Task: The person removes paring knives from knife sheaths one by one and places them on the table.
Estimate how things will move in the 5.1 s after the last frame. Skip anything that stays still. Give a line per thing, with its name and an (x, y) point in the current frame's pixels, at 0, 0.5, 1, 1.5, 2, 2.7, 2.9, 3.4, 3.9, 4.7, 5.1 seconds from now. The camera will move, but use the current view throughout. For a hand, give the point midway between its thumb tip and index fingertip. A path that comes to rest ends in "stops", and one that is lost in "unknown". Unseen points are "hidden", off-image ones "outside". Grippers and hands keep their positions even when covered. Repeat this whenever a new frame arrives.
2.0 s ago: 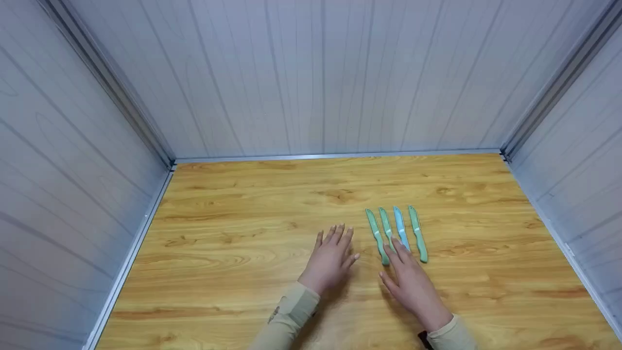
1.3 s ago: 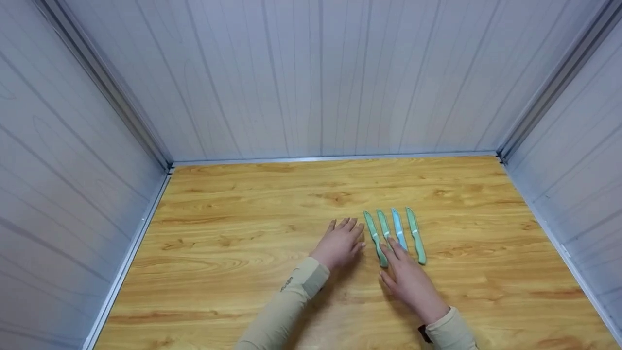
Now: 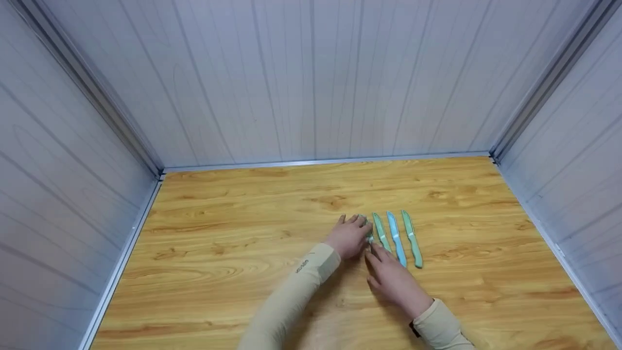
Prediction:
green-handled paring knife with white blade: (370, 240) (371, 239) (370, 239) (370, 240) (370, 241) (371, 241) (372, 242) (370, 245) (364, 248) (359, 250) (355, 254)
green knife sheath: (365, 226) (366, 225) (365, 225) (366, 225) (365, 226) (365, 227) (365, 228) (362, 231) (352, 235) (345, 238) (343, 243)
left hand: (367, 229) (366, 229) (366, 230) (365, 229) (364, 230) (365, 231) (365, 232) (362, 234) (355, 239) (349, 244) (346, 250)
right hand: (363, 262) (364, 259) (364, 254) (365, 251) (364, 249) (363, 249) (364, 250) (362, 254) (361, 259) (361, 262) (360, 265)

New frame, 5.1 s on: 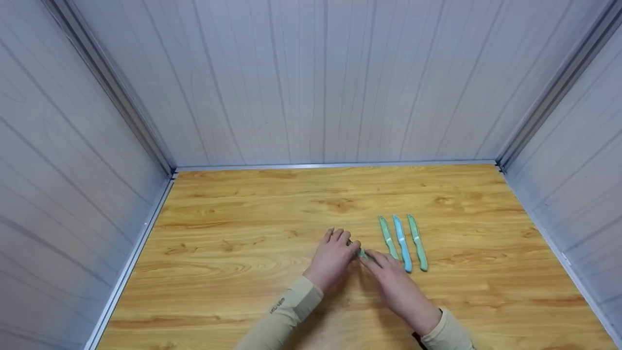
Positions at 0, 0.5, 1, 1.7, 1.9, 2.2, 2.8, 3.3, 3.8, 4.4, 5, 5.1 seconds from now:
green-handled paring knife with white blade: (362, 254) (358, 256) (357, 259) (357, 260) (357, 261) (359, 262) (361, 264) (361, 266) stops
green knife sheath: (350, 243) (346, 249) (345, 254) (344, 256) (344, 257) (345, 258) (346, 261) (347, 264) stops
left hand: (353, 251) (352, 255) (352, 257) (351, 259) (352, 260) (354, 261) (356, 263) (357, 264) stops

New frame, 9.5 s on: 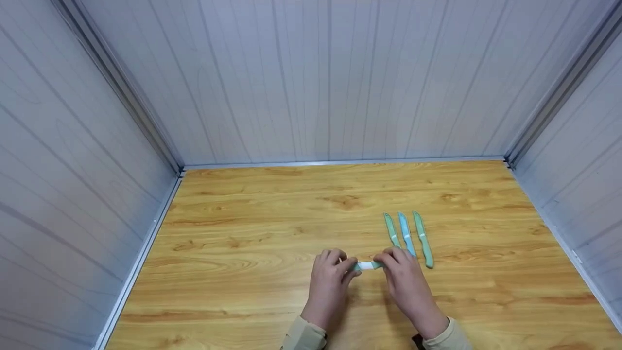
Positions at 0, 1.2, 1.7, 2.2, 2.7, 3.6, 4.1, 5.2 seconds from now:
green-handled paring knife with white blade: (373, 265) (376, 266) (377, 266) (377, 266) (379, 266) (388, 262) stops
right hand: (374, 262) (377, 262) (377, 263) (378, 264) (379, 263) (389, 259) (389, 260) (385, 266)

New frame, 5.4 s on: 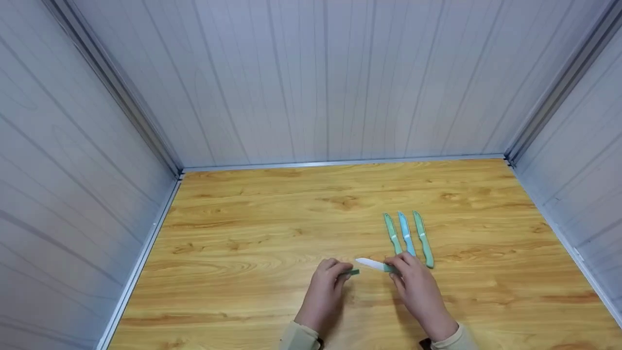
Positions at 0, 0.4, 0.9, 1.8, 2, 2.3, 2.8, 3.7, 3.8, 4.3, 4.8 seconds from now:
green-handled paring knife with white blade: (386, 268) (386, 268) (387, 268) (385, 268) (384, 270) (383, 269) (380, 268) (369, 244) (368, 241) stops
green knife sheath: (346, 273) (343, 274) (340, 271) (348, 268) (347, 268) (346, 265) (346, 258) (347, 242) stops
left hand: (350, 270) (345, 272) (345, 268) (345, 263) (343, 261) (341, 259) (342, 252) (343, 236) stops
right hand: (383, 268) (381, 269) (381, 268) (380, 266) (379, 267) (377, 268) (376, 265) (366, 242) (365, 239) stops

